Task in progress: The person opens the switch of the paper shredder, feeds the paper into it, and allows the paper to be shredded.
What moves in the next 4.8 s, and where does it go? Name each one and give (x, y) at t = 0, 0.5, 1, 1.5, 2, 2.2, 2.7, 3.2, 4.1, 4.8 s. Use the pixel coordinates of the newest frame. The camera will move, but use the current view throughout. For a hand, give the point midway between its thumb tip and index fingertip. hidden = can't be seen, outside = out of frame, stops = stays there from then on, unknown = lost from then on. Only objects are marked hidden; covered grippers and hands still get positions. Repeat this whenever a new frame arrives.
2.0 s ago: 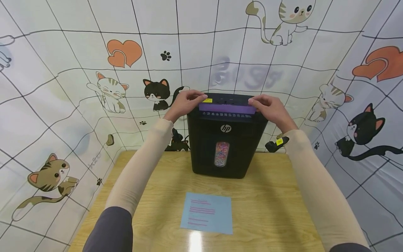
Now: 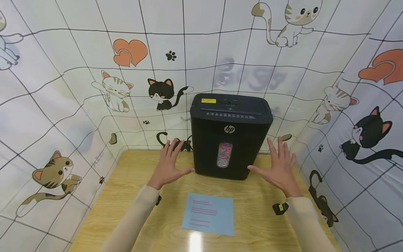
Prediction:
light blue paper sheet with pink text: (208, 214) (208, 214) (208, 214) (208, 214) (208, 214) (208, 214) (210, 212) (211, 213) (212, 209) (213, 200)
left hand: (190, 155) (188, 170) (188, 185) (196, 198) (203, 208) (203, 210) (203, 212) (204, 213) (196, 200) (195, 194)
right hand: (262, 153) (254, 171) (240, 185) (228, 201) (221, 210) (221, 211) (221, 211) (227, 201) (233, 202) (239, 196)

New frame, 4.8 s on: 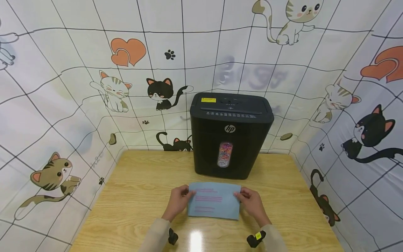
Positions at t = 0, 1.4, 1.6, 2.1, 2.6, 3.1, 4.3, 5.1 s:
light blue paper sheet with pink text: (214, 200) (217, 179) (218, 176) (220, 165) (222, 152) (223, 141) (230, 112) (233, 94)
left hand: (196, 194) (200, 171) (200, 168) (201, 157) (202, 145) (202, 134) (206, 102) (211, 85)
right hand: (240, 196) (243, 174) (243, 171) (245, 161) (249, 148) (251, 137) (261, 107) (263, 87)

